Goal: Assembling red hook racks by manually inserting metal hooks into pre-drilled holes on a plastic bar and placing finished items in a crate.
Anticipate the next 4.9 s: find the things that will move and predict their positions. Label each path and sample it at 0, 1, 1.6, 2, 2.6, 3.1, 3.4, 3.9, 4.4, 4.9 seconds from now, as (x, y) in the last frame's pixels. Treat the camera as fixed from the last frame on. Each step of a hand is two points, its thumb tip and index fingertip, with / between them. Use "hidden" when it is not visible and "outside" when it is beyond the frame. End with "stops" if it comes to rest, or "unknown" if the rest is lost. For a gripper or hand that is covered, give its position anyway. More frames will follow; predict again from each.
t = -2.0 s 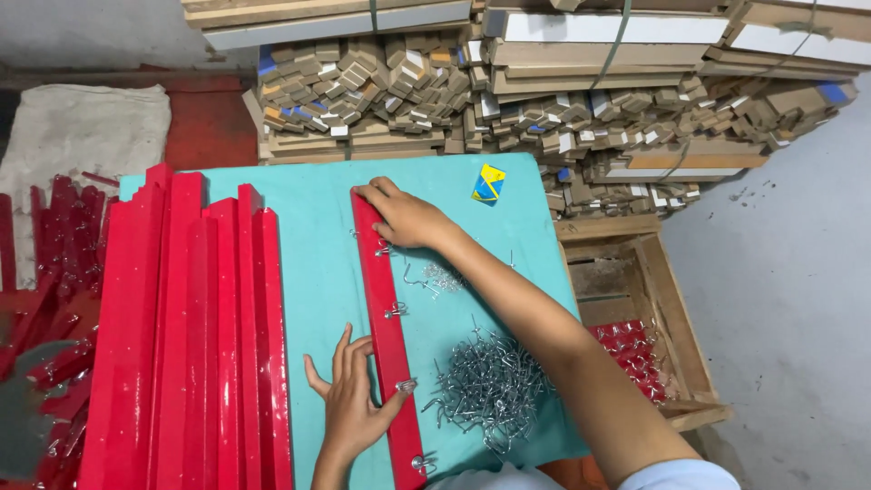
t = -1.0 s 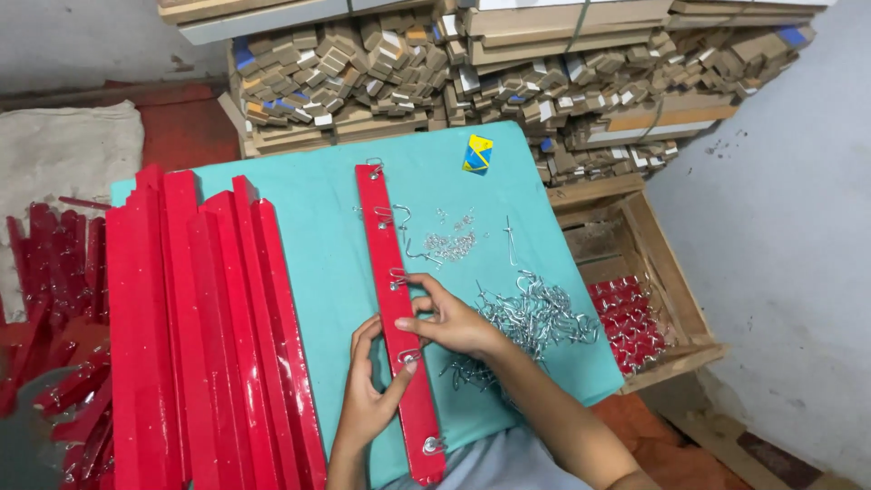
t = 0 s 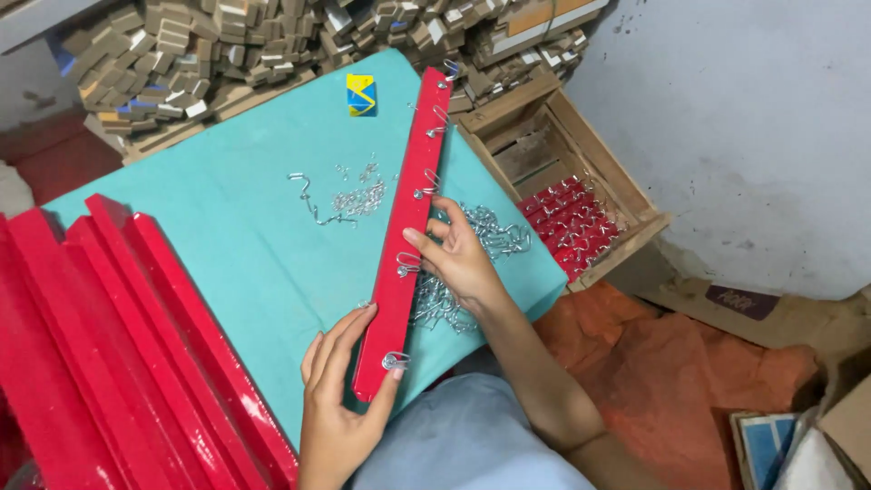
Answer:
red bar with metal hooks: (406, 234) (576, 137) (538, 174) (534, 184) (537, 184) (538, 188) (540, 190) (542, 188) (535, 187) (535, 187)
left hand: (398, 368)/(375, 312) (579, 151)/(576, 137) (526, 188)/(523, 177) (521, 202)/(520, 190) (520, 198)/(517, 188) (517, 210)/(519, 194) (521, 210)/(521, 197) (512, 216)/(511, 197) (567, 168)/(563, 143) (346, 302)/(337, 264)
right hand: (409, 231)/(419, 207) (574, 140)/(571, 137) (546, 177)/(542, 175) (539, 191)/(537, 190) (542, 189)/(539, 185) (544, 189)/(542, 188) (548, 187)/(547, 188) (556, 184)/(557, 173) (545, 179)/(539, 168) (421, 252)/(440, 271)

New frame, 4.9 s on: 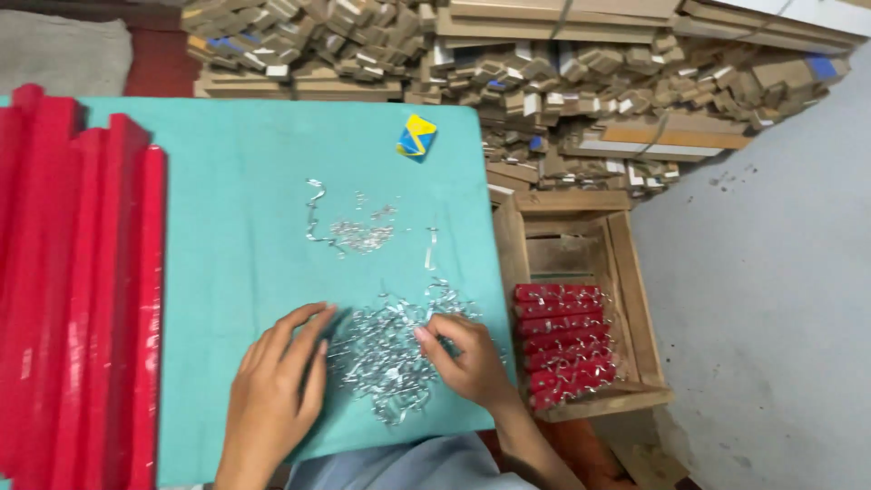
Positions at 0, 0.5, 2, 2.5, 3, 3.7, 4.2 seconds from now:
red drilled bar: (118, 293) (118, 293) (259, 297) stops
small screw eye: hidden hidden hidden hidden hidden (372, 236) (317, 194)
left hand: (322, 349)/(332, 309) (176, 378)/(144, 341) (264, 356)/(267, 314) (265, 357)/(242, 311) (281, 362)/(265, 319) (295, 366)/(287, 319) (297, 365)/(289, 317)
right hand: (419, 332)/(429, 357) (371, 319)/(382, 336) (276, 356)/(287, 313) (278, 355)/(287, 311) (362, 255)/(369, 240) (378, 237)/(374, 235) (317, 185)/(322, 186)

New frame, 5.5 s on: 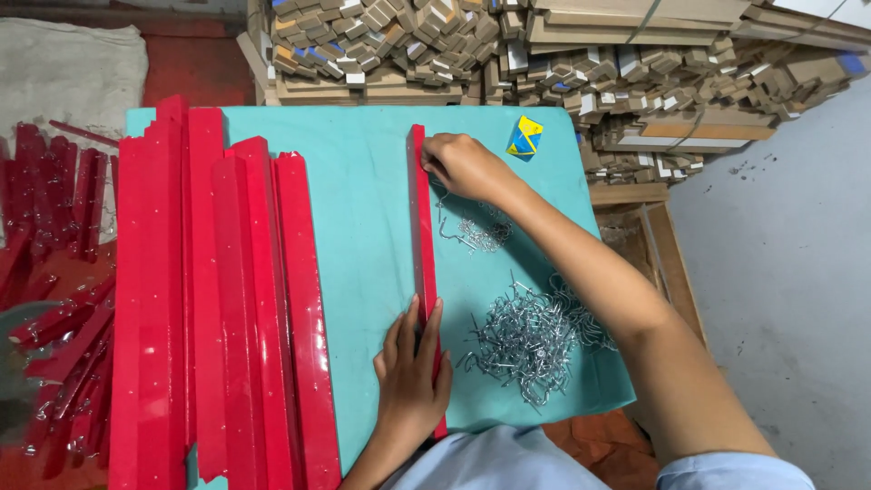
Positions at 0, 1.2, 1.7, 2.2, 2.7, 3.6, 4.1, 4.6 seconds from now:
right hand: (432, 165)/(430, 168) (427, 174)/(416, 165) (419, 166)/(426, 167) (416, 175)/(416, 164) (421, 165)/(428, 166) (415, 166)/(423, 166) (429, 164)/(410, 161) (414, 172)/(420, 175)

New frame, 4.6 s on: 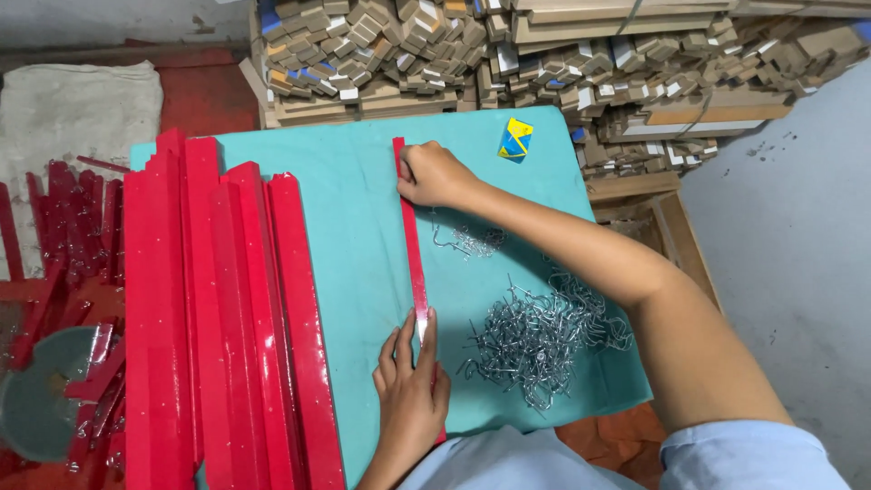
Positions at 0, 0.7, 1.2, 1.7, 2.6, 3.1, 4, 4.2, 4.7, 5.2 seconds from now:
red drilled bar: (418, 287) (418, 287) (416, 289) (417, 288) (417, 289) (417, 291) (415, 263) stops
small screw eye: hidden hidden hidden (400, 172) (402, 174) (401, 177) (395, 152) stops
small screw eye: hidden hidden hidden hidden hidden hidden hidden (462, 248) (428, 336) (430, 338)
left hand: (437, 369)/(433, 315) (436, 368)/(433, 316) (435, 369)/(431, 315) (434, 369)/(431, 315) (434, 363)/(429, 311) (435, 365)/(430, 313) (449, 337)/(399, 290) (457, 371)/(402, 313) (455, 387)/(417, 331) (447, 403)/(421, 335)
right hand: (404, 182)/(411, 183) (406, 180)/(409, 182) (403, 180)/(409, 178) (406, 178)/(392, 173) (402, 182)/(400, 173) (399, 185)/(398, 177) (475, 227)/(474, 219) (466, 251)/(463, 245) (432, 338)/(429, 335) (428, 343)/(440, 350)

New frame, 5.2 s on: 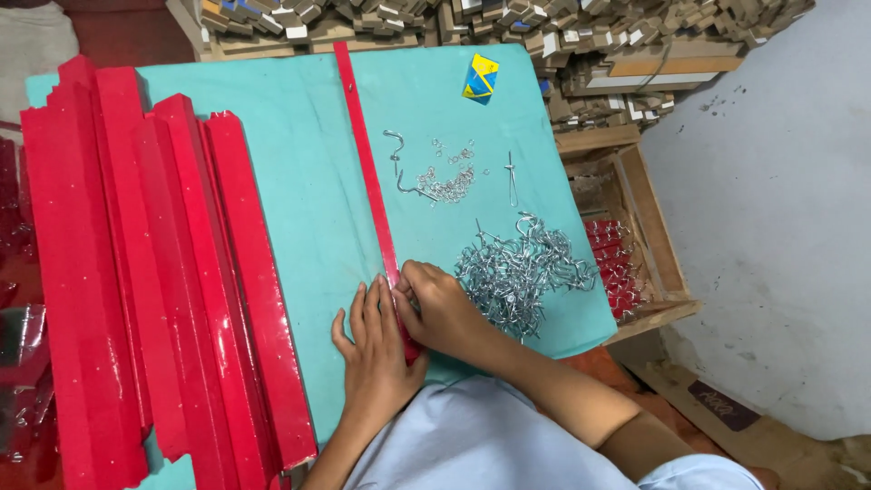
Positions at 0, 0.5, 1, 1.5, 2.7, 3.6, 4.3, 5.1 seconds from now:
right hand: (396, 292)/(408, 297) (398, 300)/(386, 290) (391, 291)/(408, 302) (401, 295)/(393, 289) (390, 297)/(406, 297) (400, 299)/(391, 290) (399, 299)/(400, 293) (393, 297)/(401, 294)

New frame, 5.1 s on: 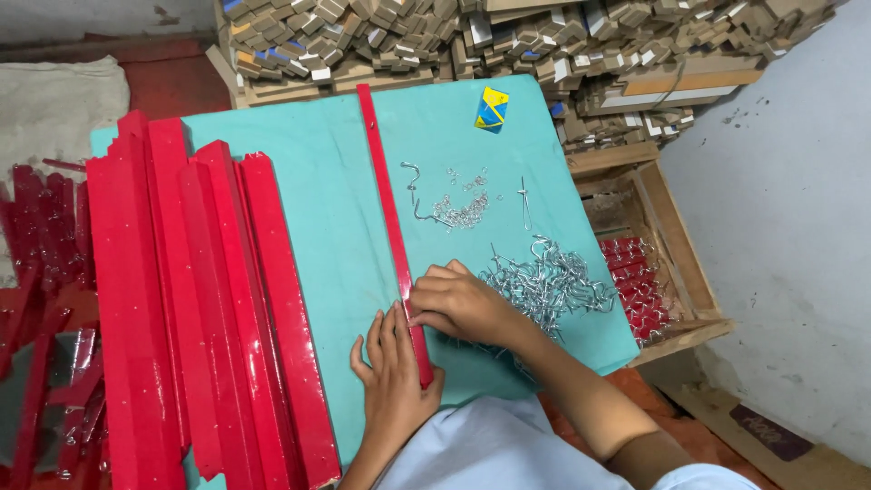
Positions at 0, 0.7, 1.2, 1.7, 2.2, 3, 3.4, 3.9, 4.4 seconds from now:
red drilled bar: (393, 234) (393, 234) (394, 235) (393, 233) (376, 237) stops
small screw eye: (411, 317) (411, 316) (410, 316) (410, 319) (374, 323) hidden hidden hidden hidden
metal screw hook: (426, 216) (426, 216) (426, 216) (426, 216) (421, 218) (421, 346) (429, 354) stops
left hand: (435, 370)/(399, 306) (434, 372)/(399, 306) (435, 370)/(400, 309) (432, 371)/(398, 307) (414, 360)/(368, 316) (419, 365)/(375, 314) stops
right hand: (410, 322)/(418, 318) (414, 318)/(419, 315) (412, 323)/(418, 317) (412, 322)/(407, 318) (423, 232)/(430, 220) (415, 349)/(426, 341) (434, 352)/(425, 355) (430, 354)/(424, 356) (424, 353)/(429, 360)

